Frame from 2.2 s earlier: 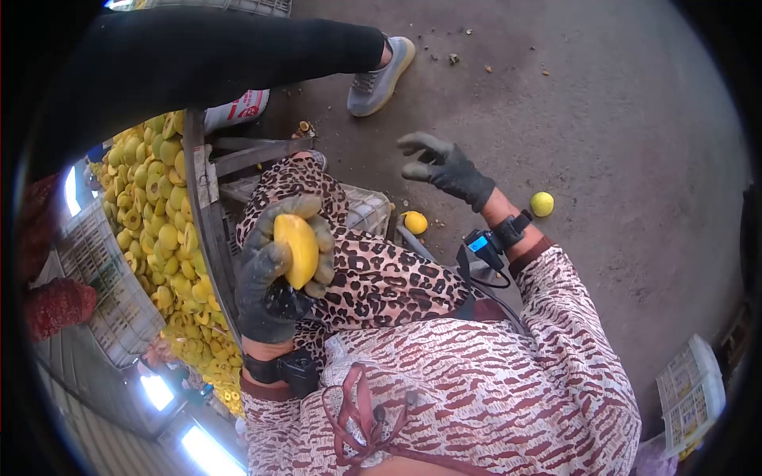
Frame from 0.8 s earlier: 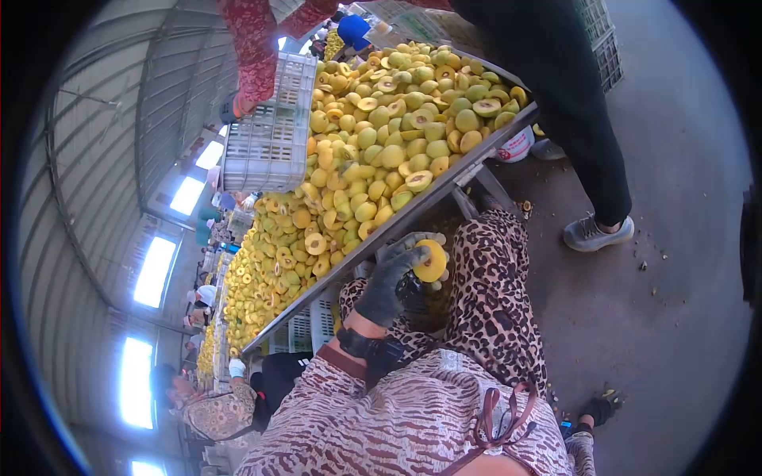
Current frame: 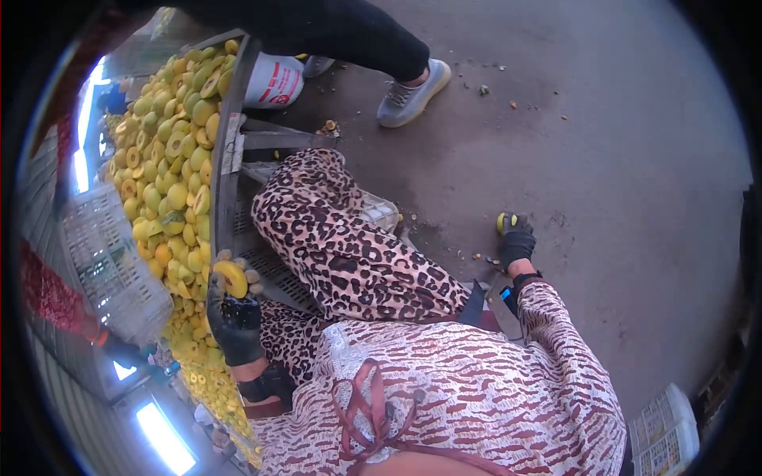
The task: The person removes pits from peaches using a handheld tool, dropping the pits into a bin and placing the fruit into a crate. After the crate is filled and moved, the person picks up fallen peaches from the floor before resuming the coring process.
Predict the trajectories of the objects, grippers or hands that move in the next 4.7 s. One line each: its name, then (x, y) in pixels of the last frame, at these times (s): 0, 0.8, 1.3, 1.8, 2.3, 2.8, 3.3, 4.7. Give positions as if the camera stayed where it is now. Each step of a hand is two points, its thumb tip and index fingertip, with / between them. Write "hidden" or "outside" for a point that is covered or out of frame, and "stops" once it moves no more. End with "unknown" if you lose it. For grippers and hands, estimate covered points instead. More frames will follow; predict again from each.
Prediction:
wooden-handled pitting tool: hidden hidden hidden (208, 296) (208, 296) (208, 296) (208, 296) (176, 243)
yellow peach half: (230, 278) (216, 326) (225, 369) (195, 364) hidden hidden hidden hidden
yellow peach half: hidden (505, 214) (257, 363) (169, 306) hidden hidden hidden hidden
green-yellow peach half: (506, 223) (490, 198) (221, 349) (159, 310) hidden hidden hidden hidden
yellow peach half: hidden (348, 256) (348, 256) (348, 256) (344, 253) (356, 253) (174, 295) hidden
left hand: (214, 277)/(227, 255) (206, 333)/(212, 310) (222, 381)/(218, 364) (209, 370)/(193, 373) (222, 337)/(215, 335) (220, 334)/(217, 333) (219, 333)/(219, 336) (194, 288)/(189, 287)
right hand: (508, 229)/(513, 215) (515, 183)/(495, 181) (236, 302)/(237, 294) (173, 271)/(158, 268) (328, 258)/(339, 247) (345, 262)/(352, 256) (189, 294)/(170, 297) (172, 252)/(172, 247)

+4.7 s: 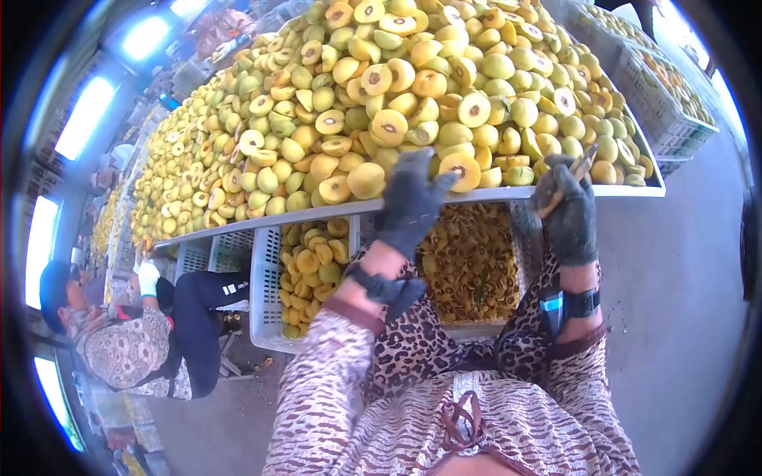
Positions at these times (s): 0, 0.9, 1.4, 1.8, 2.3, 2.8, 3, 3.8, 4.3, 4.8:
wooden-handled pitting tool: (567, 184) (481, 235) (494, 241) (472, 246) (465, 232) (464, 240) (471, 242) (470, 291) (419, 272) (447, 261)
yellow peach half: (460, 173) (457, 213) (478, 217) (460, 230) (462, 217) (463, 224) (470, 225) (488, 285) (382, 225) hidden
left hand: (450, 175)/(431, 155) (432, 216)/(449, 203) (478, 228)/(468, 195) (434, 216)/(453, 205) (430, 201)/(452, 194) (430, 202)/(456, 198) (438, 197)/(462, 199) (475, 264)/(485, 243) (321, 200)/(372, 199) (260, 242)/(278, 240)
right hand: (560, 180)/(549, 165) (485, 252)/(485, 253) (493, 253)/(483, 255) (474, 255)/(468, 264) (461, 243)/(462, 252) (458, 251)/(464, 252) (463, 252)/(467, 251) (450, 316)/(434, 269) (431, 292)/(425, 276) (438, 276)/(440, 266)

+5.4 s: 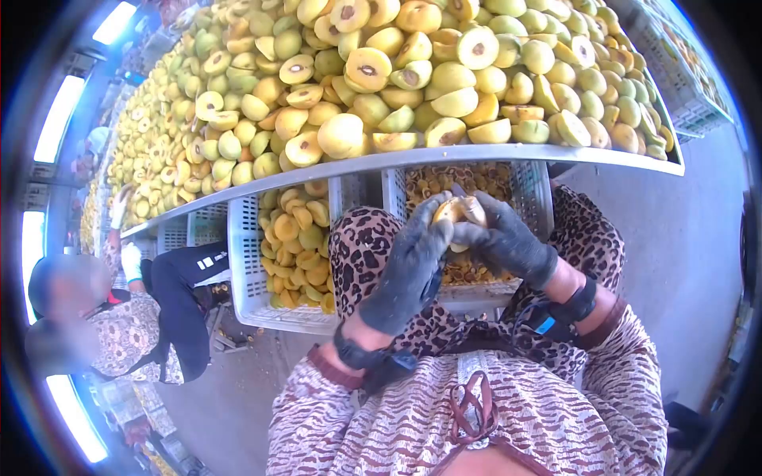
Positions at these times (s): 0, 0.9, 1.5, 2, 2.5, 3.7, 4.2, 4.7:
wooden-handled pitting tool: (473, 211) (478, 237) (484, 237) (498, 268) hidden (505, 189) (482, 234) (488, 227)
ragged yellow peach half: (450, 218) (486, 226) (488, 217) (513, 266) (395, 338) hidden hidden hidden
yellow peach half: (368, 69) (368, 69) (368, 69) (368, 69) (368, 69) (462, 207) (477, 213) (491, 207)
left hand: (449, 232)/(454, 204) (480, 222)/(484, 192) (455, 199)/(479, 186) (499, 240)/(513, 235) (360, 327)/(400, 305) (440, 192)/(469, 164) (477, 221)/(477, 186) (484, 206)/(488, 181)
right hand: (458, 224)/(457, 217) (460, 249)/(460, 244) (460, 246)/(457, 243) (468, 295)/(462, 269) (433, 346)/(417, 329) (478, 199)/(467, 209) (470, 259)/(470, 261) (475, 235)/(471, 237)

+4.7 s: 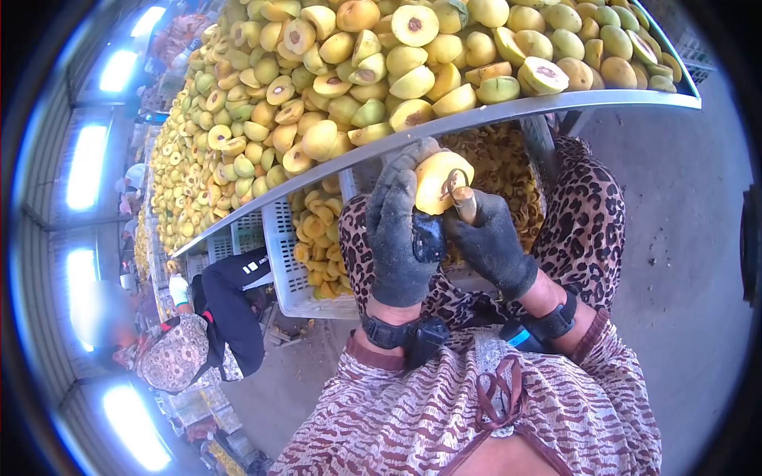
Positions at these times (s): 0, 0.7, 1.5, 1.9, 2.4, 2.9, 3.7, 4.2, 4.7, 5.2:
wooden-handled pitting tool: (462, 200) hidden hidden (464, 192) (421, 214) (428, 210) hidden hidden (430, 172) (404, 225)
yellow peach half: (441, 181) (455, 193) (397, 272) hidden hidden hidden hidden hidden hidden hidden
large pale yellow peach half: (319, 139) (319, 139) (319, 139) (319, 139) (349, 155) (416, 192) (398, 225) (383, 252) hidden hidden
left hand: (426, 182)/(430, 155) (421, 149)/(444, 164) (339, 223)/(384, 250) (302, 167)/(285, 154) (317, 166)/(334, 146) (364, 176)/(401, 163) (464, 285)/(451, 259) (343, 221)/(384, 237) (286, 140)/(271, 130) (305, 202)/(331, 180)
right hand: (447, 210)/(447, 212) (442, 226)/(441, 219) (424, 304)/(408, 288) (450, 216)/(453, 215) (408, 234)/(404, 229) (406, 224)/(409, 215) (428, 283)/(412, 276) (388, 313)/(364, 292) (408, 209)/(404, 212) (386, 249)/(388, 250)

